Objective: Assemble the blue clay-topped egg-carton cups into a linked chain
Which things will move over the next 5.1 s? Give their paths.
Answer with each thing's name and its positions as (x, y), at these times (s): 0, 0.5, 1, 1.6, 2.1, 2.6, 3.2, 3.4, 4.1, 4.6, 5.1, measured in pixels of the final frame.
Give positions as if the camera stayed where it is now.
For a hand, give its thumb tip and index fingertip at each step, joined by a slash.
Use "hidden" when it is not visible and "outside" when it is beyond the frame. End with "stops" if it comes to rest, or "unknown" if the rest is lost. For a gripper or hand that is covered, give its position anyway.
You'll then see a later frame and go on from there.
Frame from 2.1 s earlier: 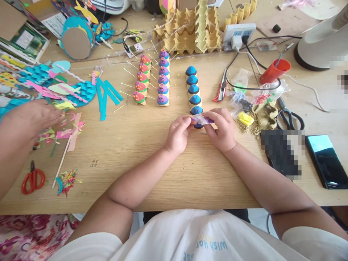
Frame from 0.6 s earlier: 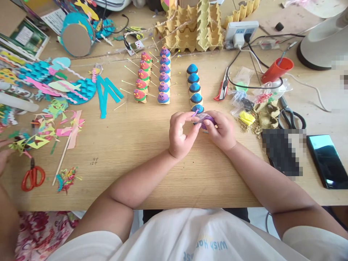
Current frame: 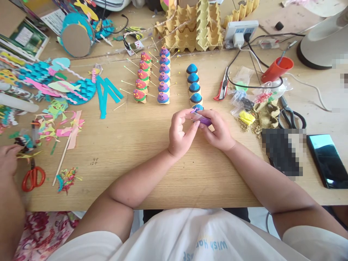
small plastic bag of purple clay: (203, 120) (205, 117) (207, 122) (207, 123) (205, 124) (206, 123) (217, 113) (221, 112) (214, 113) stops
small piece of purple clay: (195, 111) (190, 107) (192, 110) (189, 108) (191, 110) (189, 109) (185, 107) (189, 111) (197, 126) (199, 128) (203, 125)
left hand: (199, 122)/(192, 111) (198, 122)/(188, 107) (200, 122)/(192, 111) (201, 122)/(189, 108) (201, 122)/(192, 110) (201, 123)/(191, 110) (184, 116)/(184, 110) (175, 115)/(186, 112) (176, 120)/(195, 126) (187, 122)/(199, 129) (193, 123)/(204, 128)
right hand: (199, 125)/(195, 113) (203, 119)/(201, 115) (204, 119)/(204, 119) (204, 118)/(206, 121) (206, 117)/(206, 122) (203, 119)/(204, 121) (224, 106)/(215, 107) (228, 102)/(221, 97) (194, 129)/(203, 102) (193, 134)/(203, 102) (193, 130)/(202, 103)

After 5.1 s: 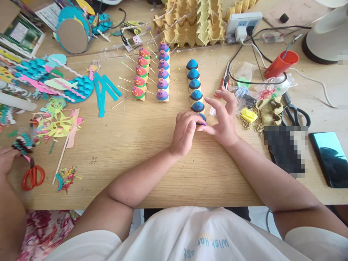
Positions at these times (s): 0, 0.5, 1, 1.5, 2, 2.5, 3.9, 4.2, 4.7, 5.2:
small piece of purple clay: (203, 123) (209, 125) (207, 126) (199, 120) (199, 121) (199, 118) (203, 120) hidden hidden hidden
left hand: (193, 121)/(205, 126) (196, 124)/(210, 127) (204, 126)/(208, 125) (201, 120)/(203, 118) (201, 121)/(199, 120) (197, 120)/(199, 117) (203, 122)/(204, 120) (202, 122)/(203, 120) (194, 119)/(201, 111) (191, 118)/(192, 109)
right hand: (193, 128)/(203, 100) (196, 129)/(203, 101) (198, 126)/(205, 98) (199, 119)/(203, 99) (207, 119)/(198, 119) (204, 121)/(197, 123) (204, 121)/(204, 127) (201, 123)/(202, 128) (206, 113)/(204, 122) (215, 105)/(212, 117)

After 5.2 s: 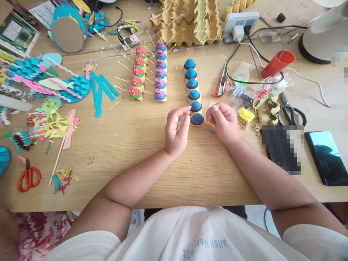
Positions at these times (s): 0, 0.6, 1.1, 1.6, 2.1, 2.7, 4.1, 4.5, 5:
left hand: (188, 117)/(190, 109) (202, 123)/(203, 119) (200, 122)/(201, 122) (194, 117)/(194, 117) (188, 112)/(190, 112) (191, 113)/(189, 113) (196, 120)/(196, 115) (198, 122)/(200, 116) (197, 120)/(197, 113)
right hand: (211, 104)/(209, 117) (201, 117)/(204, 132) (200, 118)/(202, 130) (202, 112)/(203, 119) (221, 97)/(215, 114) (221, 94)/(217, 108) (201, 117)/(195, 119) (201, 119)/(199, 121) (203, 114)/(206, 118)

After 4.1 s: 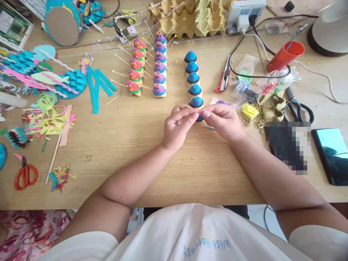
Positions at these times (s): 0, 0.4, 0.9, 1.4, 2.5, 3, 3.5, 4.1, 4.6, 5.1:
right hand: (202, 113)/(196, 116) (202, 115)/(200, 117) (205, 109)/(208, 114) (203, 110)/(205, 113) (203, 108)/(203, 113) (203, 108)/(202, 114) (205, 105)/(202, 116) (201, 110)/(204, 121) (205, 106)/(201, 119) (200, 112)/(201, 114)

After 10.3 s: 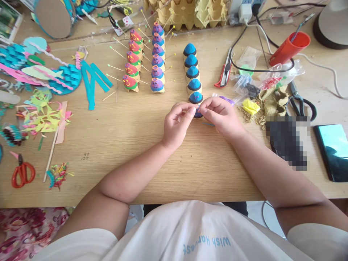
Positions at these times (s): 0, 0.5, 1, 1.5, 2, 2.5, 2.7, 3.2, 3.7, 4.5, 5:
right hand: (199, 109)/(202, 112) (199, 109)/(202, 111) (199, 110)/(202, 111) (198, 111)/(201, 108) (201, 107)/(199, 105) (201, 107)/(202, 112) (200, 108)/(200, 112) (206, 98)/(207, 103) (200, 106)/(201, 110) (200, 104)/(202, 107) (198, 107)/(199, 109)

